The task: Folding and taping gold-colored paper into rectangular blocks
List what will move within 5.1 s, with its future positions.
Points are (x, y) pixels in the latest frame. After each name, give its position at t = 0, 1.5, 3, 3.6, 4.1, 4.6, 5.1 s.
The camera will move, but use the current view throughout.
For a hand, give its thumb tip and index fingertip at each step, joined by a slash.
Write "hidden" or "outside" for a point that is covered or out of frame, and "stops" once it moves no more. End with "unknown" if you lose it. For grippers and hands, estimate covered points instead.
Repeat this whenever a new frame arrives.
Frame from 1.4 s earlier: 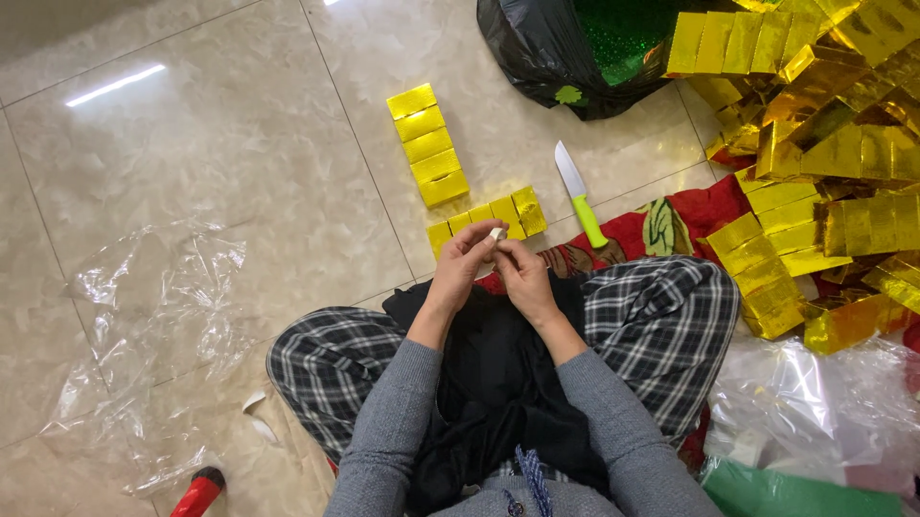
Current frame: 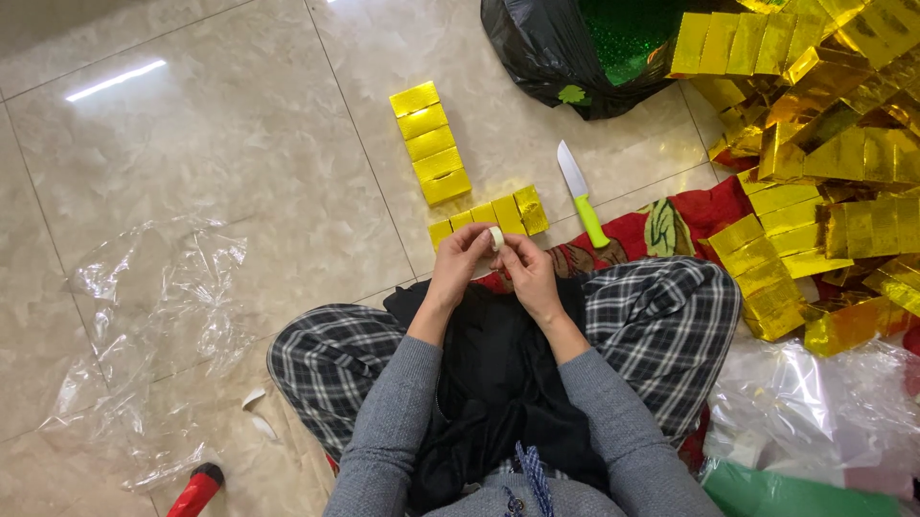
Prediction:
left hand: (493, 233)/(498, 224) (498, 235)/(499, 239) (489, 239)/(494, 231) (490, 241)/(497, 234) (490, 239)/(494, 233) (491, 234)/(494, 255) (498, 236)/(498, 252)

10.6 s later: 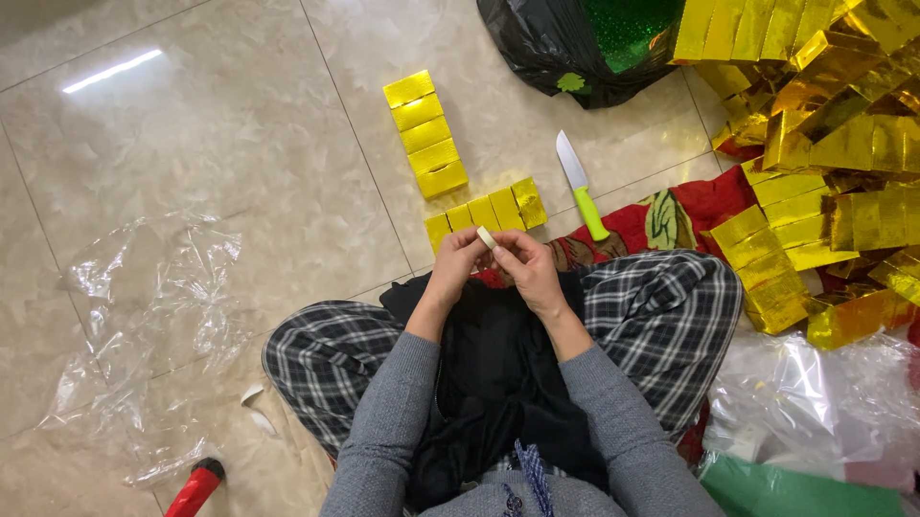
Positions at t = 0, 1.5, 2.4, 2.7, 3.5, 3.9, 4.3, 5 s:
left hand: (499, 235)/(498, 248) (497, 243)/(496, 230) (501, 236)/(502, 222) (499, 241)/(497, 231) (495, 251)/(492, 238) (495, 247)/(499, 231) stops
right hand: (494, 249)/(490, 239) (494, 244)/(494, 238) (513, 235)/(508, 230) (505, 241)/(499, 240) (511, 248)/(506, 250) (502, 245)/(496, 233) (500, 248)/(495, 236) (500, 248)/(495, 241)

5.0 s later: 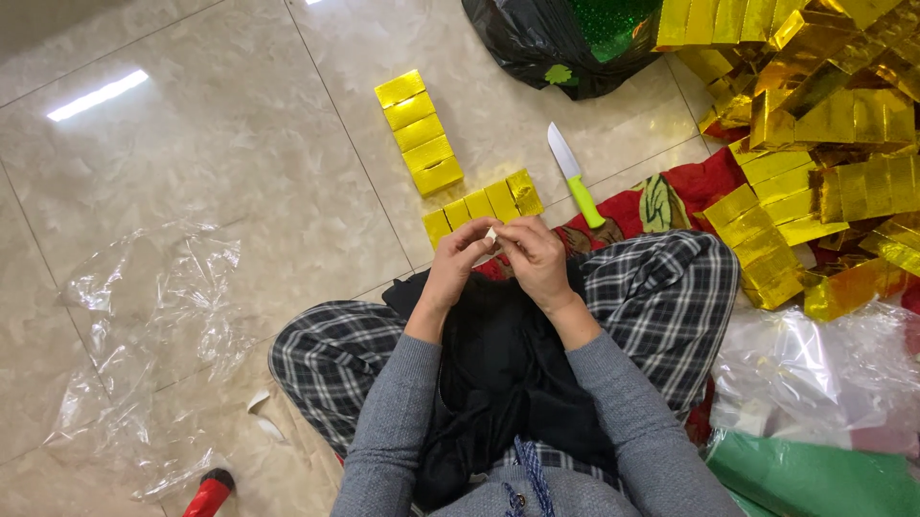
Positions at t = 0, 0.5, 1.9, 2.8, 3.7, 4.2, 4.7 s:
right hand: (501, 234)/(496, 227) (488, 238)/(491, 223) (487, 243)/(485, 237) (489, 240)/(487, 238) (489, 241)/(481, 233) stops

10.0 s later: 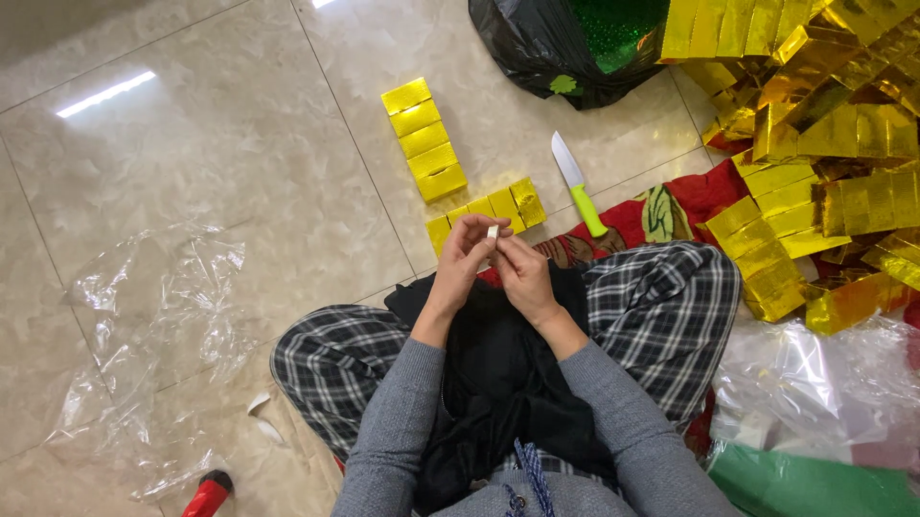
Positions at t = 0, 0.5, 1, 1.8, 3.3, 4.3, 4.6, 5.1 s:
left hand: (493, 242)/(492, 221) (492, 241)/(491, 224) (496, 246)/(493, 224) (492, 242)/(487, 221) (490, 241)/(491, 223) (501, 242)/(502, 231) (514, 252)/(508, 242) (512, 249)/(508, 246)
right hand: (490, 246)/(480, 241) (488, 247)/(478, 242) (489, 248)/(483, 253) (490, 249)/(480, 248) (485, 251)/(478, 246) (524, 232)/(507, 237) (512, 233)/(502, 221) (513, 234)/(502, 226)

